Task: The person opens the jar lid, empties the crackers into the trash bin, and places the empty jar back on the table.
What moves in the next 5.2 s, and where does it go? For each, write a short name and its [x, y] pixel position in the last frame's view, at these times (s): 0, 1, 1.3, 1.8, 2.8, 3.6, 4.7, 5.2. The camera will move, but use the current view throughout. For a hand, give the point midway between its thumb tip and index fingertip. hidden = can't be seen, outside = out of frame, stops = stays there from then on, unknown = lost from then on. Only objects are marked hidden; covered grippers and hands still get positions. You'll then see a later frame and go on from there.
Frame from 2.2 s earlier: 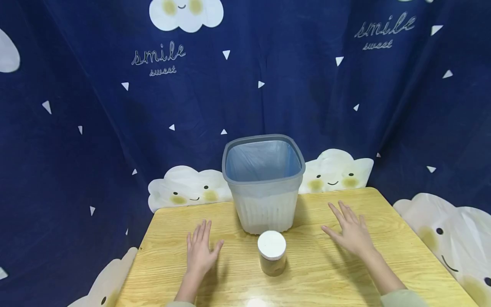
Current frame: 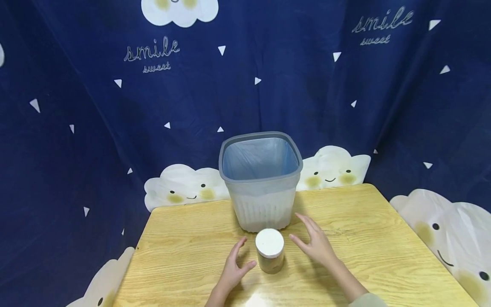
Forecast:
left hand: [252, 249] [261, 248] [264, 247] stops
right hand: [295, 225] [283, 231] [278, 234] [274, 237] [270, 242] stops

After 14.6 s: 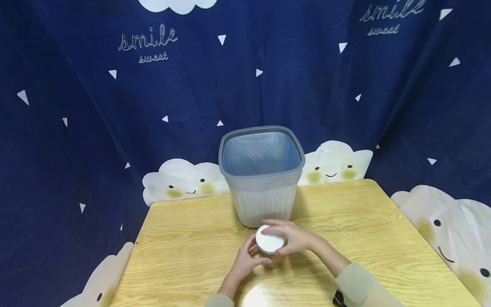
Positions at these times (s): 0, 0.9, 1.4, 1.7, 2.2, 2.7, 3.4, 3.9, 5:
white round jar lid: [270, 239] [269, 238] [269, 238] [269, 238] [270, 238] [270, 238] [272, 234] [276, 231] [292, 224]
right hand: [271, 243] [266, 238] [267, 239] [267, 239] [268, 239] [269, 239] [271, 235] [275, 232] [291, 225]

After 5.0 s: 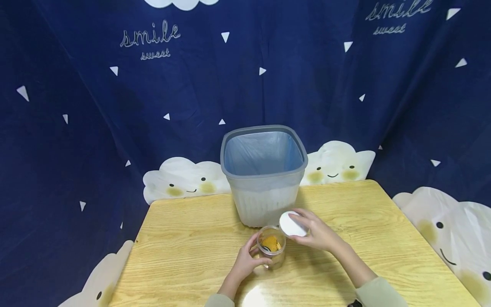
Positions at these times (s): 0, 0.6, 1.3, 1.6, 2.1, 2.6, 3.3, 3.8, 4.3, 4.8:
white round jar lid: [294, 224] [303, 225] [313, 226] [316, 226] [323, 229] [326, 233] [331, 237] [332, 241] [333, 244] [334, 246]
right hand: [292, 225] [301, 226] [311, 226] [314, 227] [321, 230] [324, 232] [328, 237] [330, 241] [331, 243] [332, 244]

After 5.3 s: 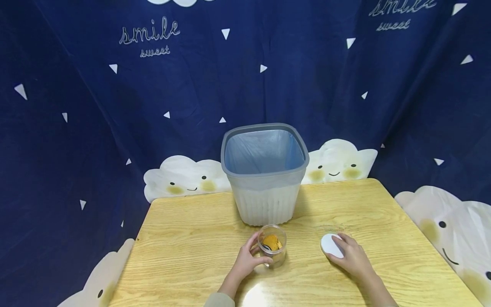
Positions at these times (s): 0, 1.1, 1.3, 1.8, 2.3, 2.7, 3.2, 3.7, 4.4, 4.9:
right hand: [331, 245] [331, 244] [332, 236] [331, 213] [330, 191] [327, 177] [321, 161] [316, 153] [309, 145] [305, 143]

